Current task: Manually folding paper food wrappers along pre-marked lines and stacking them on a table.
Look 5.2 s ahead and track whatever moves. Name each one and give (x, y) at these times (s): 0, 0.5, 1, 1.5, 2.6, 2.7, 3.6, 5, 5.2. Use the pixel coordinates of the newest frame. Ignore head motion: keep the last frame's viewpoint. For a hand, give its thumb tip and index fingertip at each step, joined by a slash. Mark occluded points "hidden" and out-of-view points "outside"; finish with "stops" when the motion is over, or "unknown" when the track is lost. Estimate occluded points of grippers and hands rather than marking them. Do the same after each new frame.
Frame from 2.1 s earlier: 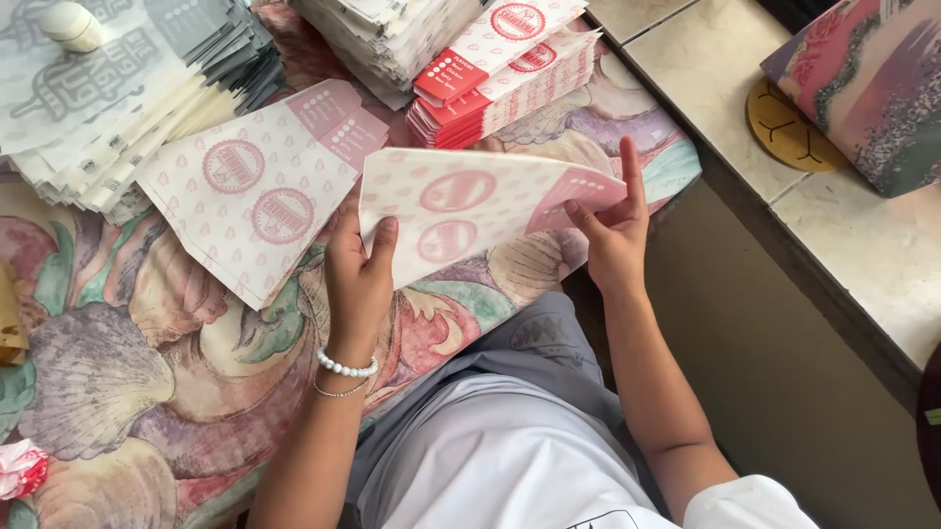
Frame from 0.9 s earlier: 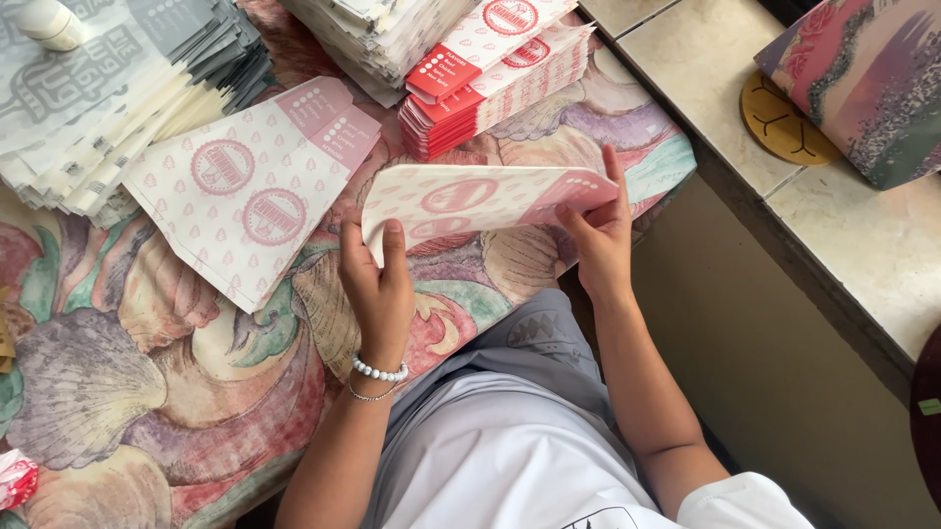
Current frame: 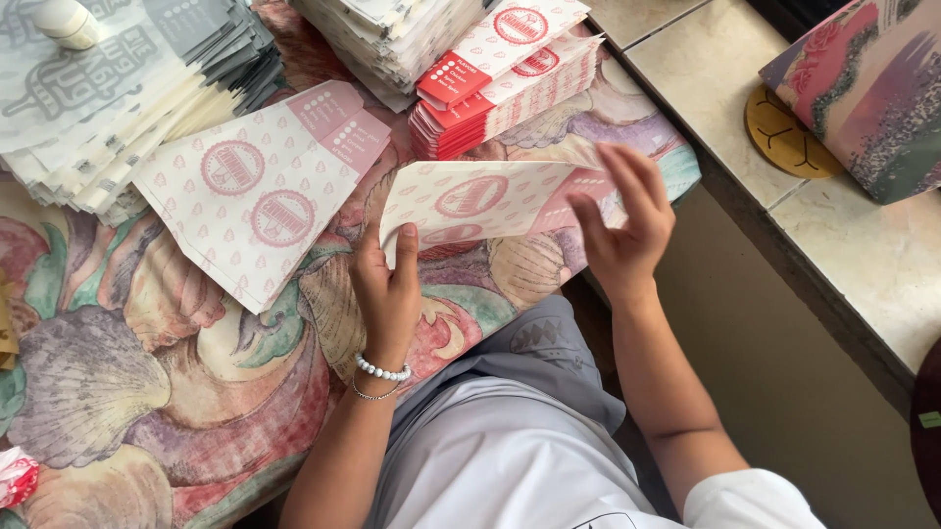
bunch of pink-and-white printed paper wrappers: (493, 201) (491, 204) (500, 279) (480, 283) (475, 281) (475, 281) (480, 284) stops
left hand: (406, 226)/(415, 226) (409, 225)/(417, 227) (422, 293)/(419, 262) (412, 212)/(418, 211) (397, 213)/(410, 218) (399, 217)/(408, 224) (416, 249)/(431, 224) (439, 256)/(477, 223) (454, 252)/(475, 226)
right hand: (568, 191)/(600, 147) (517, 162)/(520, 157) (508, 194)/(505, 198) (463, 214)/(462, 213) (478, 222)/(458, 224) (479, 223)/(462, 228) (505, 221)/(490, 232) (567, 233)/(553, 234) (561, 231)/(554, 230)

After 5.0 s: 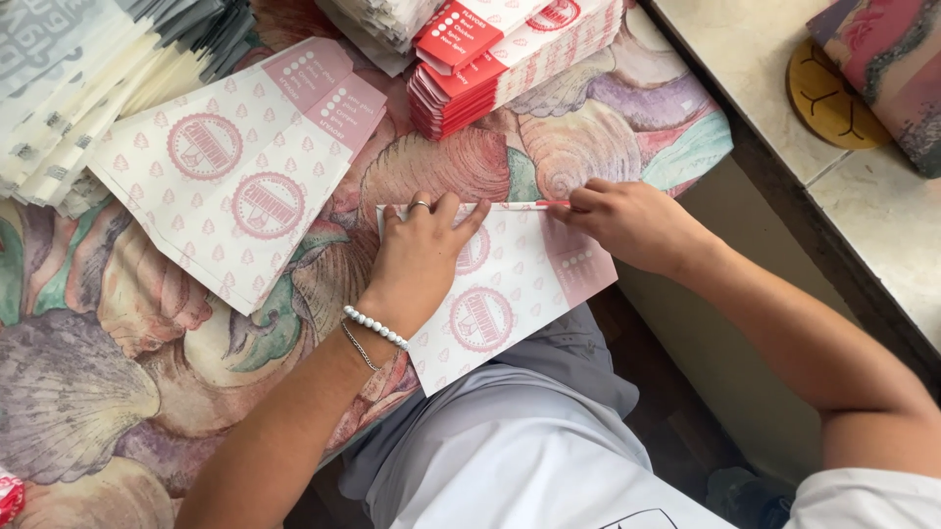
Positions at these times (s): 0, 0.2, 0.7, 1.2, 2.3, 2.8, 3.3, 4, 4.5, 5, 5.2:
bunch of pink-and-white printed paper wrappers: (490, 276) (491, 276) (493, 277) (494, 277) (487, 274) (488, 275) (491, 271) (551, 168) (497, 166) (511, 172) (551, 234)
left hand: (440, 244)/(482, 206) (457, 240)/(480, 210) (478, 236)/(509, 199) (482, 234)/(519, 204) (454, 251)/(446, 205) (465, 255)/(467, 211) (501, 229)/(498, 197) (463, 184)/(463, 178) (413, 199)/(419, 211) (455, 258)/(445, 255) (313, 243)/(361, 173)
right hand: (583, 216)/(566, 217) (576, 214)/(567, 213) (576, 226)/(565, 211) (574, 234)/(542, 206) (567, 240)/(541, 197) (559, 243)/(536, 202) (568, 248)/(556, 202) (644, 218)/(708, 89) (559, 187)/(564, 184) (545, 188)/(574, 195) (566, 198)/(602, 170)

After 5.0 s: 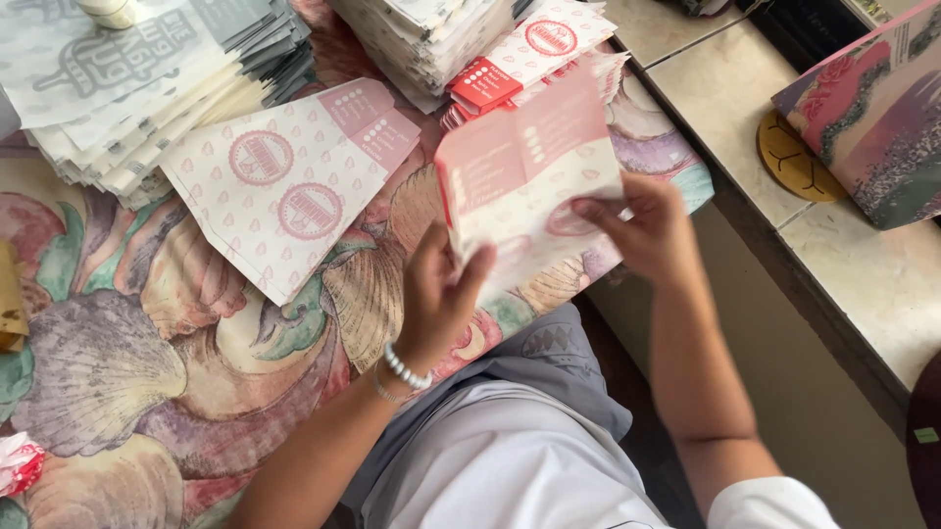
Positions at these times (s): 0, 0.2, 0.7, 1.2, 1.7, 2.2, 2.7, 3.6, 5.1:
bunch of pink-and-white printed paper wrappers: (532, 188) (561, 246) (524, 229) (521, 226) (539, 247) (546, 260) (541, 259) (537, 247) (541, 245)
left hand: (482, 256)/(471, 257) (380, 221)/(410, 179) (428, 233)/(433, 224) (426, 241)/(431, 236) (448, 273)/(460, 267) (462, 312)/(472, 306) (459, 311)/(465, 306) (459, 313)/(466, 299) (450, 299)/(461, 298)
right hand: (560, 204)/(584, 211) (576, 215)/(607, 194) (519, 208)/(510, 192) (513, 281)/(502, 276) (510, 330)/(491, 315) (514, 335)/(505, 324) (504, 308)/(493, 301) (529, 286)/(527, 285) (536, 281)/(534, 271)

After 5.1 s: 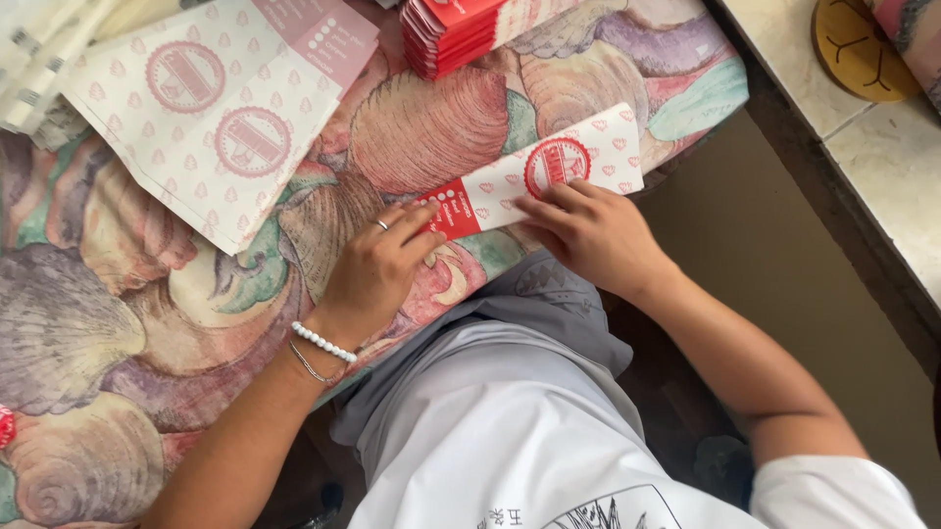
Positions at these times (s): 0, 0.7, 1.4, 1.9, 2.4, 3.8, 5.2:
left hand: (426, 244)/(439, 242) (426, 248)/(436, 242) (428, 248)/(436, 238) (435, 247)/(449, 236) (435, 250)/(477, 232) (444, 250)/(479, 227) (452, 228)/(459, 219)
right hand: (523, 220)/(521, 208) (528, 226)/(525, 224) (541, 223)/(542, 219) (475, 192)/(475, 188) (590, 125)/(586, 105) (590, 194)/(583, 190) (582, 193)/(565, 178)

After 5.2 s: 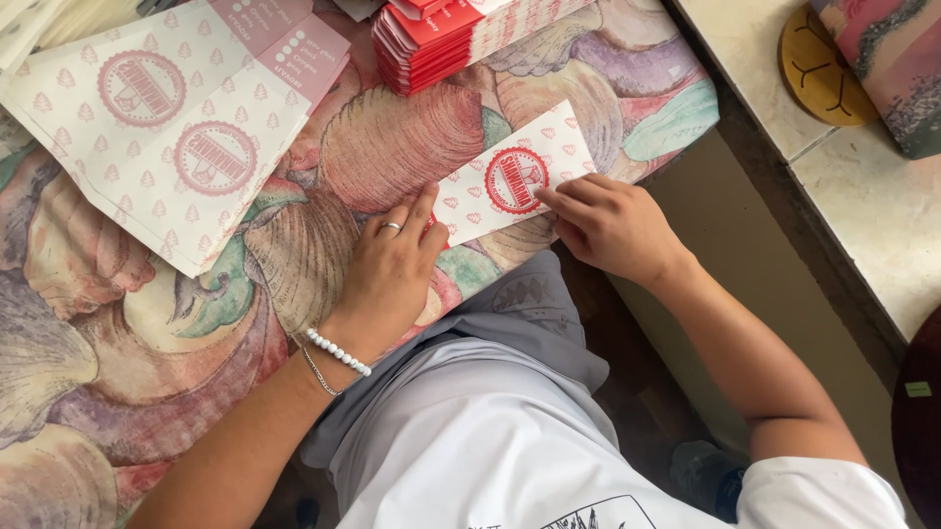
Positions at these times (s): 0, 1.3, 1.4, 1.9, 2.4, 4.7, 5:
bunch of pink-and-white printed paper wrappers: (490, 193) (490, 192) (488, 193) (485, 192) (485, 192) outside outside
bunch of pink-and-white printed paper wrappers: (193, 113) (193, 113) (193, 113) (193, 113) (193, 113) (193, 113) (169, 120)
left hand: (426, 247)/(433, 238) (450, 285)/(482, 220) (436, 272)/(468, 225) (397, 271)/(416, 234) (401, 267)/(416, 238) unknown
right hand: (557, 213)/(540, 198) (557, 221)/(546, 211) (565, 222)/(544, 213) (568, 215)/(541, 207) (521, 170)/(494, 161) (204, 209)/(184, 197) (201, 209)/(200, 207)

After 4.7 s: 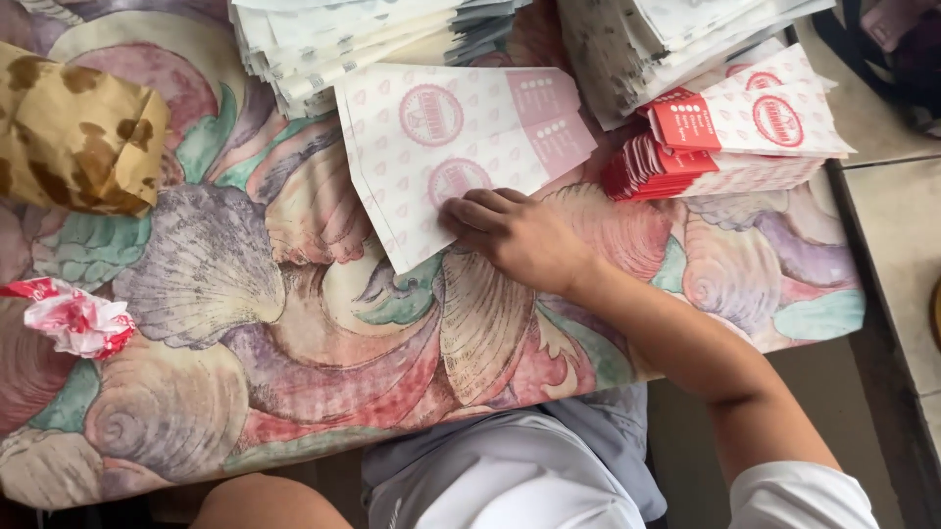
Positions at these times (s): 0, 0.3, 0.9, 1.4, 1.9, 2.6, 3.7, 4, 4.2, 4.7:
bunch of pink-and-white printed paper wrappers: (460, 147) (462, 160) (462, 161) (464, 161) (464, 165) (586, 296) (662, 272) (663, 269) (661, 273) (657, 264)
right hand: (458, 238)/(446, 222) (454, 236)/(449, 234) (462, 219)/(492, 217) (452, 222)/(452, 205) (468, 203)/(474, 177) (569, 403)/(597, 374) (744, 332)/(834, 312) (742, 326)/(824, 305) (736, 327)/(813, 302) (747, 323)/(810, 297)

